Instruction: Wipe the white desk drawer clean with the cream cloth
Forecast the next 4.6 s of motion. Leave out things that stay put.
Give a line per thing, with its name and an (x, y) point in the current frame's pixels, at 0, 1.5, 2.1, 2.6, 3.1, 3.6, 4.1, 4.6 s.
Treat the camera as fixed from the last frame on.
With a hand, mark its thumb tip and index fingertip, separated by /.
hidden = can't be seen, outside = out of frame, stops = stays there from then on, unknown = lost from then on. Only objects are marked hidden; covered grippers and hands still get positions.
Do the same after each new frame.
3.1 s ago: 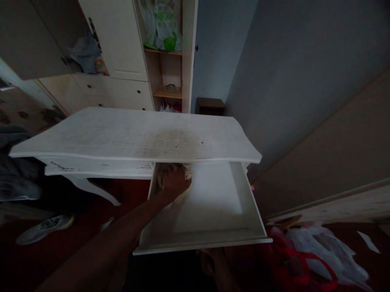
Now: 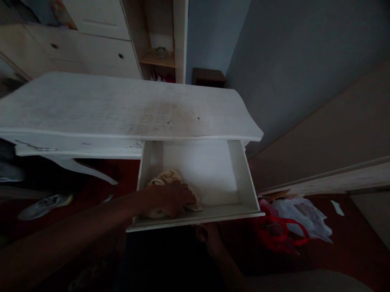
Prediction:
cream cloth: hidden (164, 157) (159, 189) (188, 212) (238, 196) (232, 163) (230, 160) (231, 179)
white desk drawer: (195, 182) (202, 182) (204, 182) (200, 179) (193, 180) (192, 182) stops

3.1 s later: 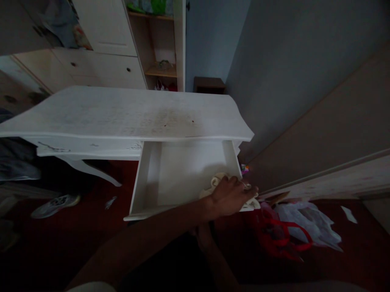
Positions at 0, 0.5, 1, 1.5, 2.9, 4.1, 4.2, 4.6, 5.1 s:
cream cloth: (229, 191) (224, 162) (223, 159) (224, 177) (185, 170) (211, 182) (213, 185) (199, 189) (170, 189)
left hand: (246, 197)/(256, 189) (232, 154)/(230, 148) (227, 140)/(223, 143) (246, 166)/(231, 160) (190, 164)/(189, 149) (227, 189)/(229, 182) (228, 195)/(228, 191) (204, 202)/(213, 201) (152, 204)/(177, 188)

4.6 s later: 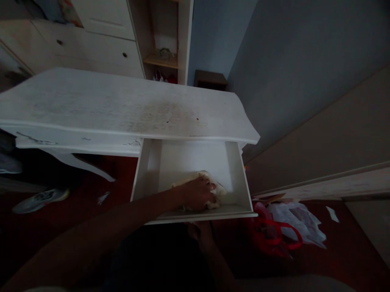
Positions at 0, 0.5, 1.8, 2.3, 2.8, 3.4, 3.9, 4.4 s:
cream cloth: (200, 191) (170, 191) (176, 154) (200, 160) (191, 138) (169, 85) (129, 108) (129, 106)
left hand: (206, 205)/(214, 204) (151, 206)/(177, 190) (172, 159)/(180, 148) (200, 168)/(206, 159) unknown
right hand: (194, 217)/(186, 226) (194, 217)/(186, 226) (195, 216)/(187, 225) (196, 216)/(189, 225) (196, 217)/(186, 224) (196, 216)/(185, 223) (205, 223)/(194, 228) (201, 221)/(192, 241)

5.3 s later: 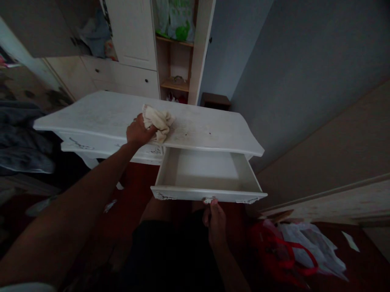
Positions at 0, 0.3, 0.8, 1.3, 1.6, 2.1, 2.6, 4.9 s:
cream cloth: (157, 122) (157, 124) (158, 124) (157, 124) (157, 123) (157, 123) (158, 124) (212, 170)
white desk drawer: (207, 174) (205, 165) (203, 159) (204, 156) (202, 153) stops
left hand: (158, 124)/(146, 116) (157, 125)/(146, 117) (157, 123)/(146, 117) (157, 124)/(144, 116) (157, 124)/(144, 116) (157, 123)/(144, 115) (157, 126)/(146, 114) (208, 168)/(207, 167)
right hand: (214, 200)/(204, 211) (210, 180)/(201, 186) (205, 160)/(201, 164) (205, 156)/(202, 160) (212, 156)/(206, 165) (221, 123)/(222, 128) (228, 122)/(227, 127) (232, 120)/(229, 126)

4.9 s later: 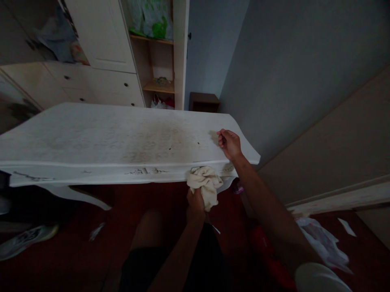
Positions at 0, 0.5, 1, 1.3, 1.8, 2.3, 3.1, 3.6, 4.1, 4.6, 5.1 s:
cream cloth: (205, 184) (224, 179) (234, 182) (231, 191) (194, 177) (188, 116) (194, 137) stops
white desk drawer: (186, 174) (186, 174) (186, 174) (186, 174) (186, 174) (186, 174) (186, 174) (186, 174) (194, 173) (195, 180) (198, 203)
left hand: (200, 183)/(200, 180) (221, 171)/(221, 169) (230, 177)/(227, 173) (228, 185)/(225, 183) (188, 174)/(189, 171) (184, 122)/(181, 112) (169, 169)/(165, 187) (188, 173)/(193, 179) (195, 168)/(200, 172) (197, 186)/(203, 190) (207, 235)/(209, 238)
right hand: (221, 128)/(219, 134) (222, 128)/(220, 134) (218, 128)/(216, 134) (218, 128)/(217, 135) (219, 129)/(218, 135) (220, 129)/(218, 135) (201, 146)/(210, 122) (203, 143)/(210, 123) (205, 139)/(208, 125) stops

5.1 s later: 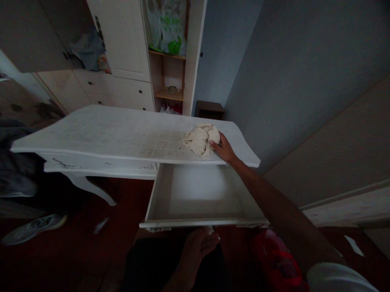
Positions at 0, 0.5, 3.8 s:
cream cloth: (202, 140) (202, 140) (182, 174)
white desk drawer: (202, 196) (203, 207) (206, 208)
left hand: (209, 227)/(210, 231) (211, 243)/(209, 249) (209, 250)/(210, 243)
right hand: (210, 142)/(213, 131) (209, 143)/(212, 131) (181, 169)/(197, 160)

